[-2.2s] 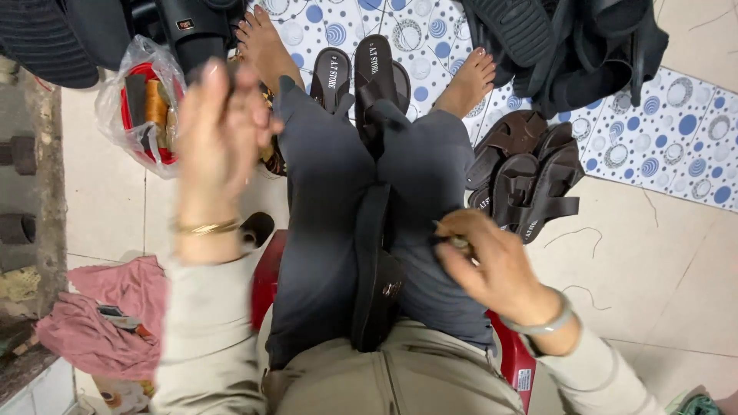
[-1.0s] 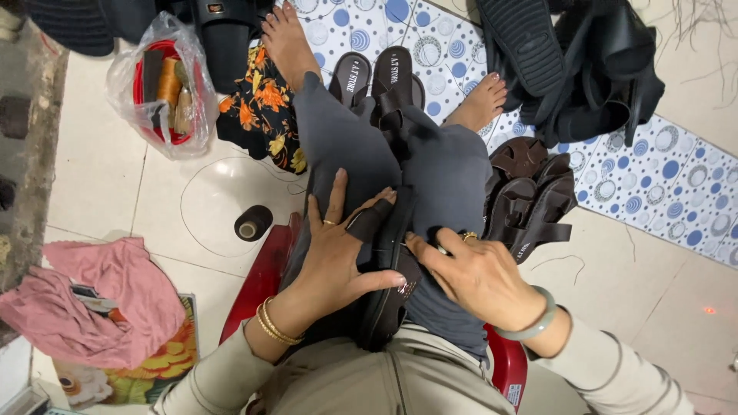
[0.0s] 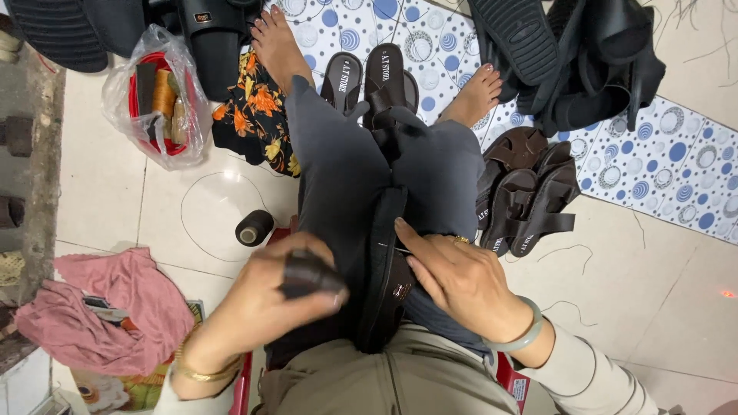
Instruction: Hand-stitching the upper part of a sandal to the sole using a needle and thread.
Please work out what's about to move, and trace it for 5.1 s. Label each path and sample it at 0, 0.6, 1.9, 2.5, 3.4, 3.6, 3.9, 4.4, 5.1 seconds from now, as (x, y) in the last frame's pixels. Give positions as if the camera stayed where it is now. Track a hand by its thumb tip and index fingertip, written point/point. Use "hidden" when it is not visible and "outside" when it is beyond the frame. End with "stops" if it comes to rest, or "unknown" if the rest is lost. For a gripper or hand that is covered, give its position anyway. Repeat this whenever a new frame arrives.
dark brown sandal with black sole: (384, 271) (388, 271) (401, 302) (386, 288) (373, 279) (373, 279) (373, 279) (373, 279) (374, 290)
wooden-handled stitching awl: (413, 252) (412, 255) (428, 288) outside (406, 206) (398, 205) (395, 200) (401, 212) (421, 280)
left hand: (345, 300)/(341, 294) (362, 265)/(349, 268) (413, 298)/(383, 273) (391, 289)/(357, 287) (356, 308)/(321, 301) (346, 292)/(341, 311) (285, 153)/(329, 151) outside/(253, 6) (402, 287)/(364, 210)
right hand: (412, 258)/(401, 227) (413, 260)/(399, 233) (418, 286)/(415, 288) outside (380, 151)/(393, 176) (352, 163)/(371, 190) (352, 152)/(368, 175) (372, 158)/(388, 187) (433, 286)/(409, 256)

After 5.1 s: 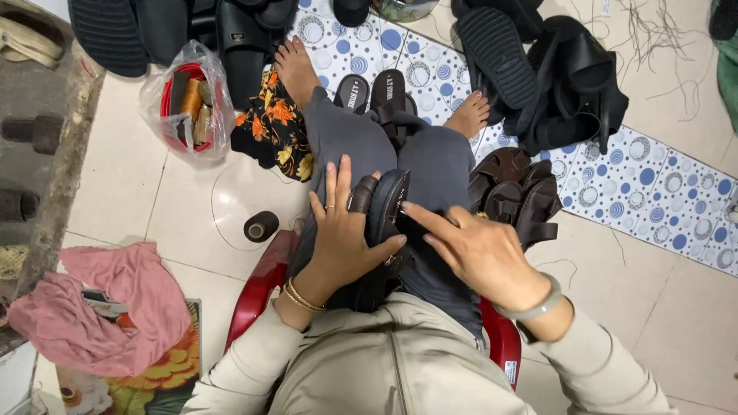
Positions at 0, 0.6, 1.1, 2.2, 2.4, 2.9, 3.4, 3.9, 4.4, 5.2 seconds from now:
dark brown sandal with black sole: (384, 236) (381, 235) (379, 235) (383, 233) (382, 228) (384, 223) (386, 231) (393, 242) (389, 256) (383, 226)
wooden-handled stitching awl: (424, 228) (413, 220) (414, 220) (410, 217) (409, 215) (452, 213) (448, 216) (521, 272) (474, 237) (419, 197)
black stitching thread: hidden hidden hidden hidden hidden hidden (413, 206) (437, 248) hidden hidden
left hand: (407, 240)/(377, 172) (402, 238)/(378, 172) (401, 237)/(378, 172) (364, 261)/(361, 254) (368, 240)/(368, 231) (393, 226)/(370, 172) (335, 221)/(310, 183) (392, 244)/(373, 190) (384, 259)/(363, 193) (391, 244)/(372, 176)
right hand: (434, 233)/(415, 208) (419, 228)/(400, 209) (420, 225)/(400, 207) (408, 221)/(402, 186) (403, 221)/(399, 183) (454, 226)/(433, 195) (424, 220)/(434, 214) (512, 280)/(505, 283) unknown

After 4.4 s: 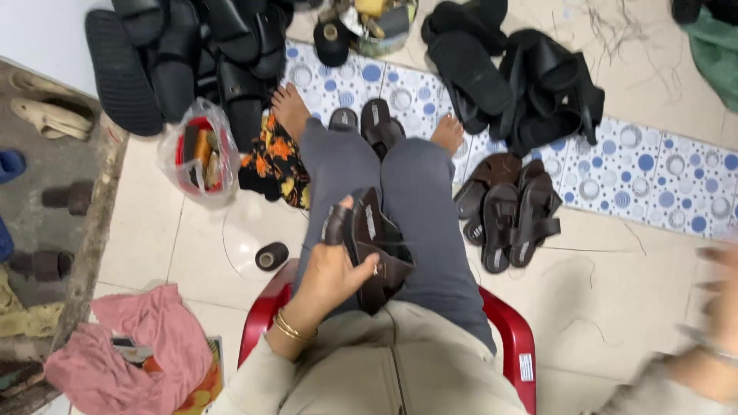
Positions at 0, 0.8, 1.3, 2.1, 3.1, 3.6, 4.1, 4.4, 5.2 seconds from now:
dark brown sandal with black sole: (376, 248) (365, 220) (363, 219) (363, 224) (363, 222) (363, 222) (366, 223) (366, 224) (376, 230)
wooden-handled stitching awl: (440, 211) (393, 187) (392, 187) (385, 189) (387, 188) (398, 195) (395, 200) (393, 200) (438, 227)
left hand: (373, 253)/(345, 193) (376, 236)/(352, 177) (374, 231)/(348, 173) (373, 237)/(344, 179) (375, 237)/(345, 176) (374, 236)/(345, 173) (376, 237)/(344, 175) (377, 239)/(346, 177) (335, 224)/(325, 243)

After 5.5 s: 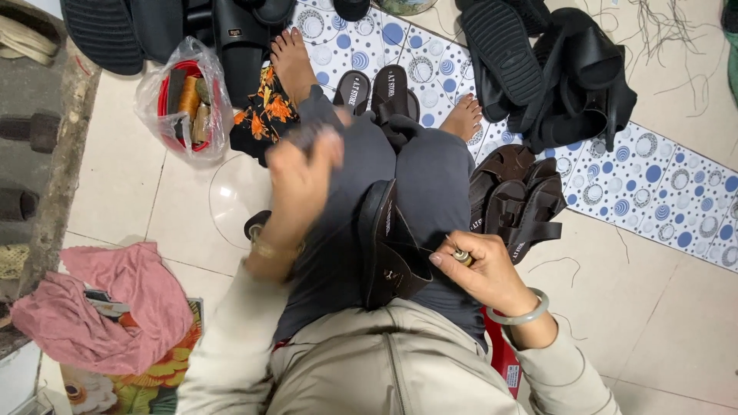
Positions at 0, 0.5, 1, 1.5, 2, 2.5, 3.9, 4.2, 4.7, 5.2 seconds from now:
wooden-handled stitching awl: (461, 255) (468, 231) (416, 241) (419, 234) (401, 225) (411, 227) (619, 221) (431, 235) (413, 229) (413, 226)
black stitching thread: (420, 249) (424, 234) hidden hidden hidden hidden hidden hidden hidden hidden
left hand: (338, 132)/(343, 164) (265, 78)/(288, 88) (405, 263)/(372, 186) (405, 252)/(378, 184) (399, 254)/(373, 186) (373, 264)/(371, 250) (355, 223)/(358, 196) (288, 193)/(273, 161) (388, 244)/(368, 191) (352, 253)/(342, 211)
right hand: (433, 255)/(441, 266) (445, 232)/(443, 227) (419, 247)/(395, 230) (423, 241)/(400, 211) (413, 234)/(392, 203) (415, 233)/(400, 204) (577, 230)/(580, 183) (436, 246)/(415, 223) (419, 235)/(399, 223) (412, 239)/(396, 207)

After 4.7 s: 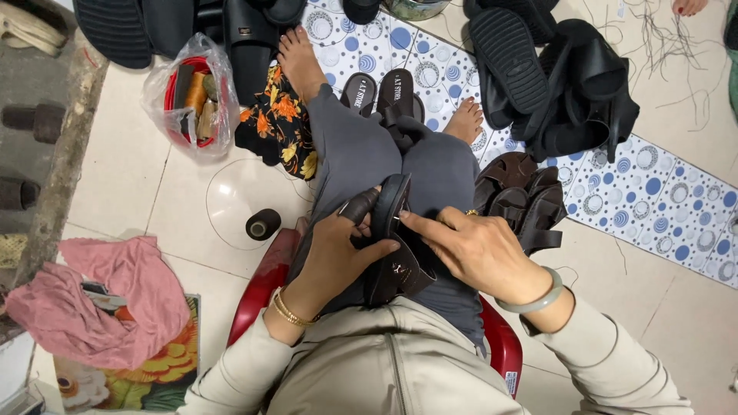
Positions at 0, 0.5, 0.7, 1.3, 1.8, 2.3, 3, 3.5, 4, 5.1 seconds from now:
dark brown sandal with black sole: (394, 242) (389, 240) (391, 240) (398, 238) (396, 243) (402, 234) (402, 234) (397, 242) (395, 239) (382, 234)
wooden-handled stitching awl: (422, 229) (422, 227) (412, 225) (515, 244) (439, 231) (718, 252) (478, 258) (430, 223) (426, 220) (413, 216)
left hand: (395, 244)/(378, 191) (360, 251)/(352, 209) (375, 259)/(375, 244) (397, 240)/(377, 186) (396, 256)/(383, 186) (353, 257)/(340, 268) (295, 42)/(321, 50) (391, 235)/(361, 192) (396, 243)/(368, 220) (366, 220)/(358, 222)
right hand: (428, 236)/(408, 223) (420, 240)/(406, 207) (416, 233)/(397, 206) (522, 252)/(494, 216) (420, 227)/(415, 224) outside (485, 213)/(488, 237) (435, 231)/(413, 209) (430, 228)/(410, 203) (409, 222)/(397, 196)

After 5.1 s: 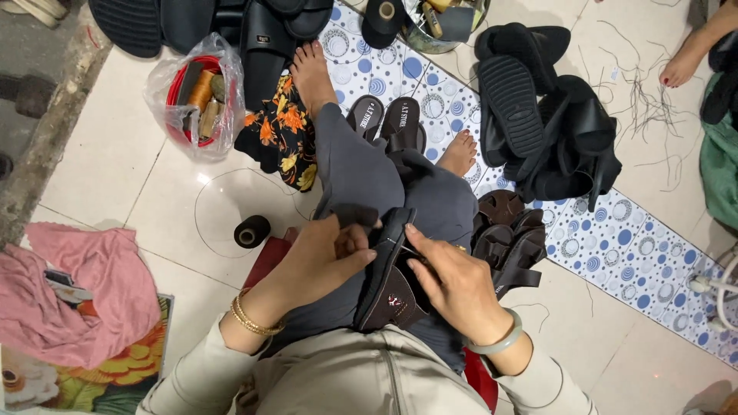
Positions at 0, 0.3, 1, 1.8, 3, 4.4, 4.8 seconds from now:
dark brown sandal with black sole: (389, 271) (395, 265) (394, 276) (380, 346) (385, 307) (379, 283) (381, 285)
wooden-handled stitching awl: (420, 256) (483, 265) (449, 260) (402, 358) outside (408, 299) (407, 298)
left hand: (374, 255)/(364, 254) (413, 270)/(402, 209) (388, 254)/(367, 225) (383, 338)/(371, 307) (384, 314)/(362, 264) (384, 290)/(350, 270) (387, 290)/(355, 283)
right hand: (415, 261)/(406, 234) (489, 281)/(472, 234) (431, 256)/(432, 245) (389, 343)/(389, 347) outside (412, 306)/(393, 284) (413, 306)/(394, 279)

